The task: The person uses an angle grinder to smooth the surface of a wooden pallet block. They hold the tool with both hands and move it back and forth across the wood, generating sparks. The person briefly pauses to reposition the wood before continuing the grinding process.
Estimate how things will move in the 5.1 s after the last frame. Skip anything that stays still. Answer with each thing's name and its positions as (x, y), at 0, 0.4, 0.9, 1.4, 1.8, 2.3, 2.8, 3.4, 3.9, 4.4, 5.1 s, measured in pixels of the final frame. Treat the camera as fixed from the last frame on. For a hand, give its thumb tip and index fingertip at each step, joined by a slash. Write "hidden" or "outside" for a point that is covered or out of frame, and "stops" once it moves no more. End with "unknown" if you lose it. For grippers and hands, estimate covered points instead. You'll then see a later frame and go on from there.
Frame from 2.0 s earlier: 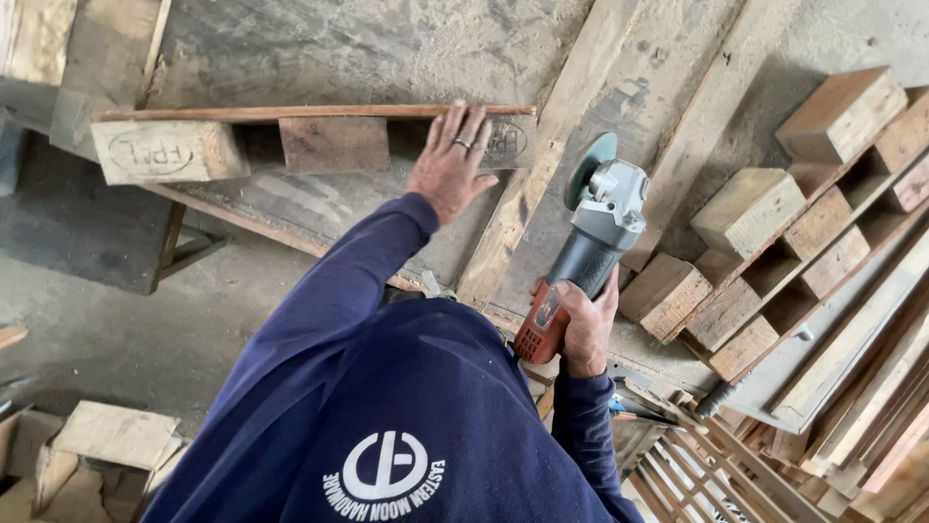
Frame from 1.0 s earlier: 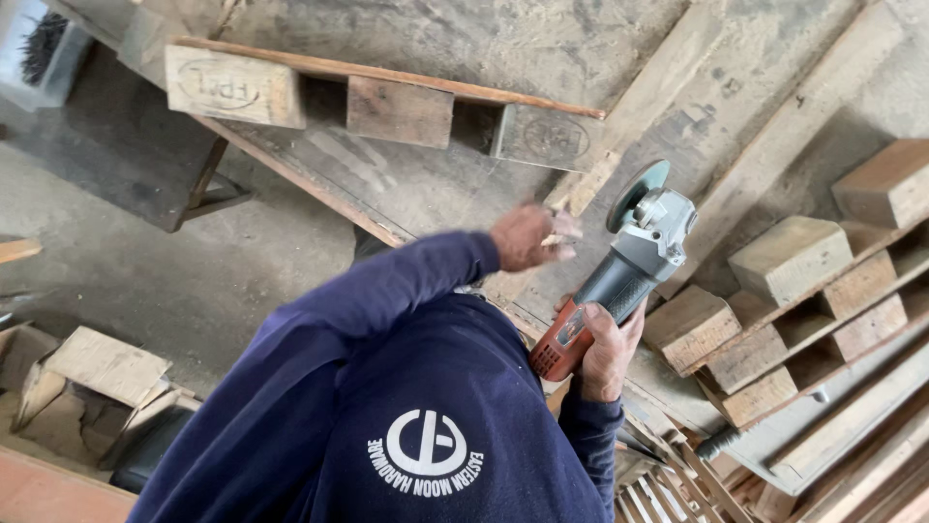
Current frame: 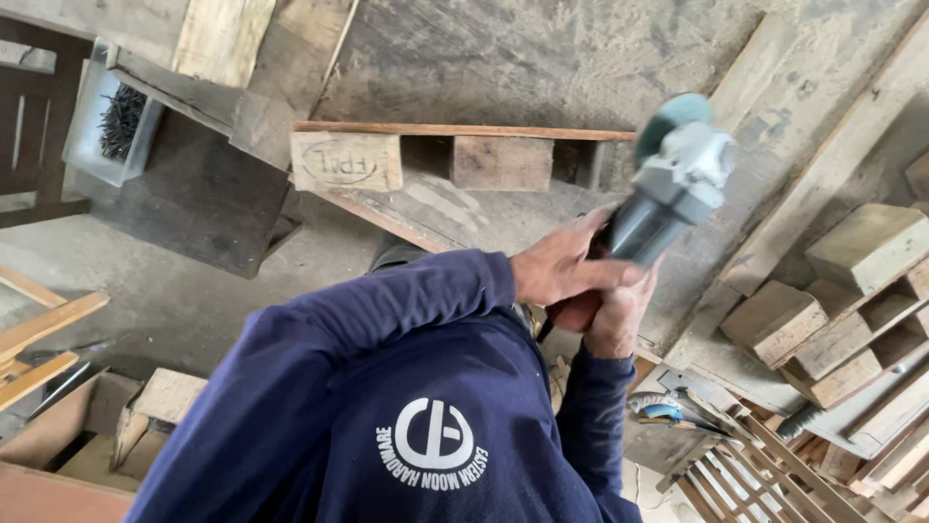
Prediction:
angle grinder: (649, 218) (624, 217) (593, 268) (553, 240) (555, 207) (556, 214) (556, 217) (555, 217) (557, 210) (564, 203) (568, 201)
left hand: (633, 288)/(634, 213) (525, 309)/(569, 270) (499, 332)/(536, 285) (562, 270)/(562, 261) (568, 242)/(569, 232) (569, 239)/(569, 229) (571, 241)/(571, 232) (571, 241)/(570, 232) (573, 241)/(571, 232) (577, 238)/(578, 228) (580, 236)/(578, 226)
right hand: (605, 265)/(638, 227) (583, 244)/(607, 218) (546, 276)/(594, 267) (503, 278)/(569, 256) (518, 260)/(580, 225) (517, 263)/(582, 224) (519, 262)/(585, 227) (519, 270)/(580, 227) (522, 266)/(586, 227) (529, 266)/(590, 225) (532, 262)/(593, 221)

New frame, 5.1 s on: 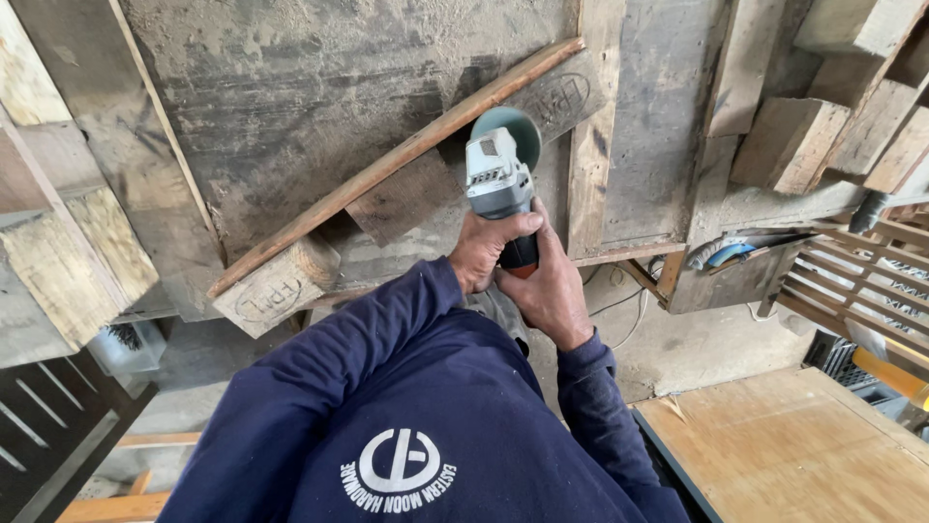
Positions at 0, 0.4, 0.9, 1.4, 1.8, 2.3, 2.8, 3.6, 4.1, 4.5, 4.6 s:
angle grinder: (505, 196) (501, 211) (514, 219) (511, 230) (516, 230) (532, 230) (638, 191) (630, 188) (647, 185) (687, 167) (685, 166)
left hand: (532, 230)/(530, 213) (532, 227)/(530, 208) (541, 248)/(538, 232) (542, 255)/(540, 241) (545, 252)/(543, 239) (566, 243)/(562, 231) (669, 199)/(664, 186) (663, 199)/(652, 180) (678, 195)/(673, 183) (717, 176)/(714, 165) (716, 174)/(713, 165)
right hand: (497, 277)/(541, 204) (494, 280)/(538, 204) (499, 288)/(547, 221) (501, 297)/(544, 232) (506, 296)/(547, 228) (527, 291)/(563, 222) (628, 249)/(663, 168) (629, 249)/(652, 168) (643, 245)/(667, 169) (671, 221)/(713, 146) (670, 224)/(709, 150)

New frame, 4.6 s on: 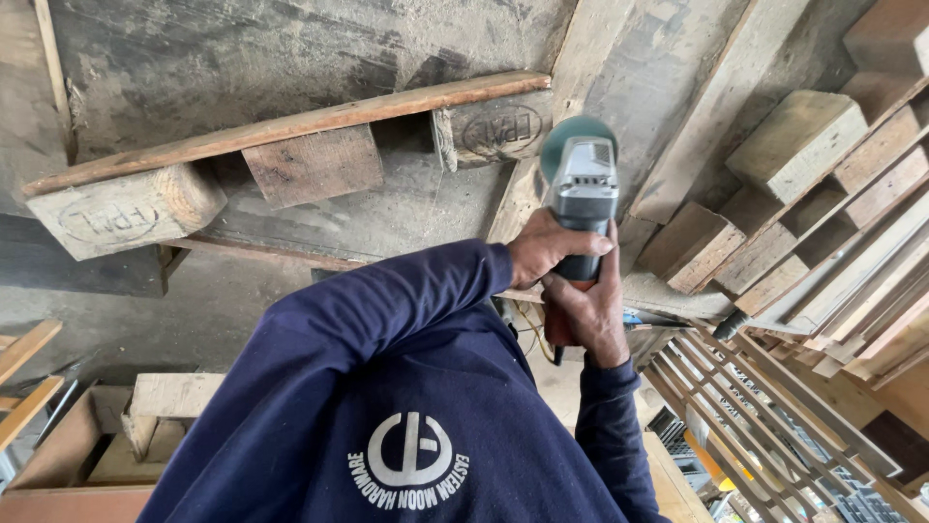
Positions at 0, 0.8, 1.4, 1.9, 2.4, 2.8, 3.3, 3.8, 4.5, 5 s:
angle grinder: (581, 225) (541, 244) (510, 238) (550, 224) (559, 221) (522, 228) (561, 212) (555, 220) (562, 219) (538, 213)
left hand: (604, 245)/(606, 231) (562, 265)/(565, 240) (536, 263)/(535, 236) (574, 250)/(577, 229) (585, 244)/(589, 225) (546, 249)/(545, 218) (583, 240)/(587, 219) (587, 228)/(592, 218) (593, 222)/(592, 212) (568, 225)/(571, 210)
right hand: (550, 281)/(607, 216) (523, 300)/(569, 228) (497, 307)/(548, 221) (533, 286)/(579, 210) (539, 283)/(597, 204) (507, 291)/(552, 207) (537, 273)/(589, 202) (538, 272)/(581, 195) (550, 270)/(586, 200) (523, 271)/(563, 186)

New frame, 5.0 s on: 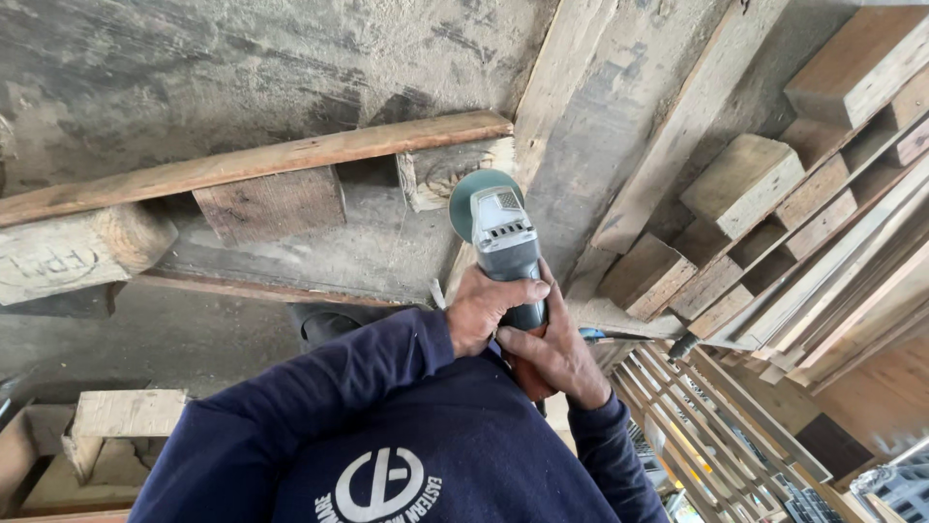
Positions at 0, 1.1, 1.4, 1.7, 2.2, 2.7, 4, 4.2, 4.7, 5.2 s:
angle grinder: (511, 272) (511, 277) (514, 274) (517, 262) (524, 270) (515, 277) (482, 280) (500, 253) (462, 258) (506, 255)
left hand: (539, 286)/(542, 269) (539, 279)/(540, 263) (542, 290)/(543, 271) (540, 289)/(543, 279) (555, 276)/(555, 263) (541, 301)/(543, 289) (514, 286)/(518, 267) (523, 276)/(525, 260) (489, 279)/(494, 250) (528, 279)/(535, 250)
right hand: (496, 332)/(535, 245) (499, 331)/(536, 255) (499, 336)/(541, 257) (500, 326)/(542, 248) (513, 324)/(552, 253) (507, 340)/(540, 264) (472, 336)/(511, 251) (489, 320)/(528, 243) (453, 326)/(495, 233) (491, 316)/(536, 232)

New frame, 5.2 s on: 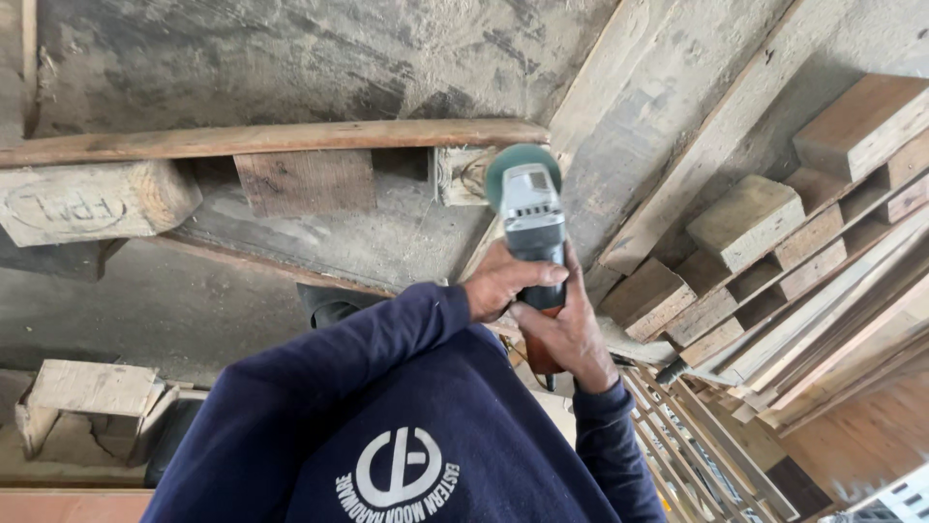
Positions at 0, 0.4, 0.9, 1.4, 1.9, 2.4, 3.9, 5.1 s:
angle grinder: (537, 251) (507, 242) (522, 254) (536, 268) (517, 251) (538, 245) (531, 270) (553, 268)
left hand: (558, 275)/(564, 250) (531, 265)/(535, 243) (548, 277)/(552, 253) (561, 291)/(565, 267) (541, 277)/(546, 252) (559, 267)/(562, 247) (554, 299)/(556, 276) (569, 301)/(572, 279)
right hand: (516, 307)/(567, 233) (493, 307)/(544, 228) (500, 312)/(556, 240) (515, 322)/(570, 252) (498, 309)/(550, 235) (507, 299)/(569, 228) (505, 327)/(565, 261) (523, 324)/(581, 264)

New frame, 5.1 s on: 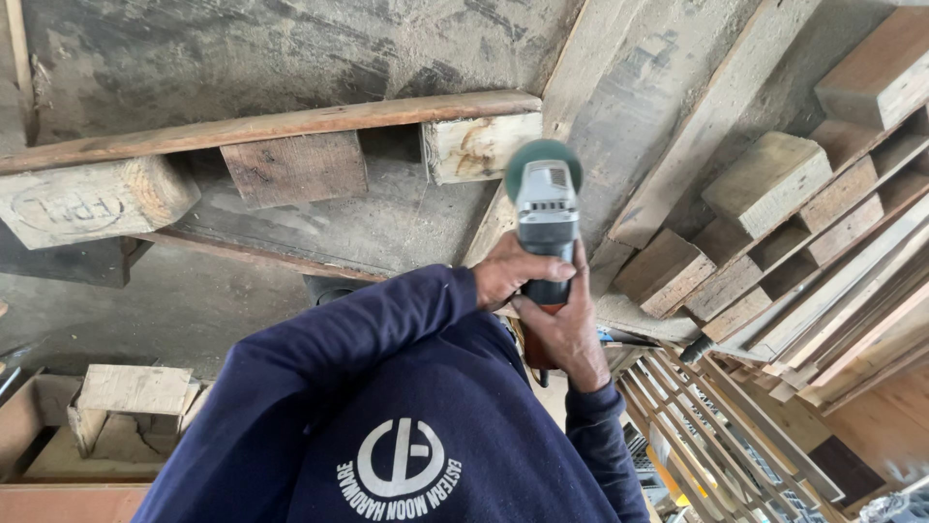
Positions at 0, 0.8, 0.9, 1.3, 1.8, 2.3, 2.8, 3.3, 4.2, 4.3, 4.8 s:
angle grinder: (547, 244) (524, 256) (533, 253) (559, 237) (593, 262) (573, 262) (486, 271) (519, 261) (328, 270) (313, 273) (295, 296)
left hand: (566, 277)/(570, 253) (560, 265)/(556, 245) (563, 267)/(556, 244) (588, 254)/(584, 244) (638, 261)/(623, 253) (606, 269)/(600, 260) (509, 288)/(510, 265) (537, 287)/(540, 255) outside outside outside
right hand: (519, 304)/(579, 237) (509, 313)/(552, 235) (515, 310)/(559, 232) (542, 298)/(582, 226) (608, 303)/(579, 271) (568, 313)/(572, 261) (470, 330)/(508, 248) (501, 320)/(549, 247) (289, 327)/(367, 252) (269, 336)/(355, 263) (256, 356)/(331, 272)

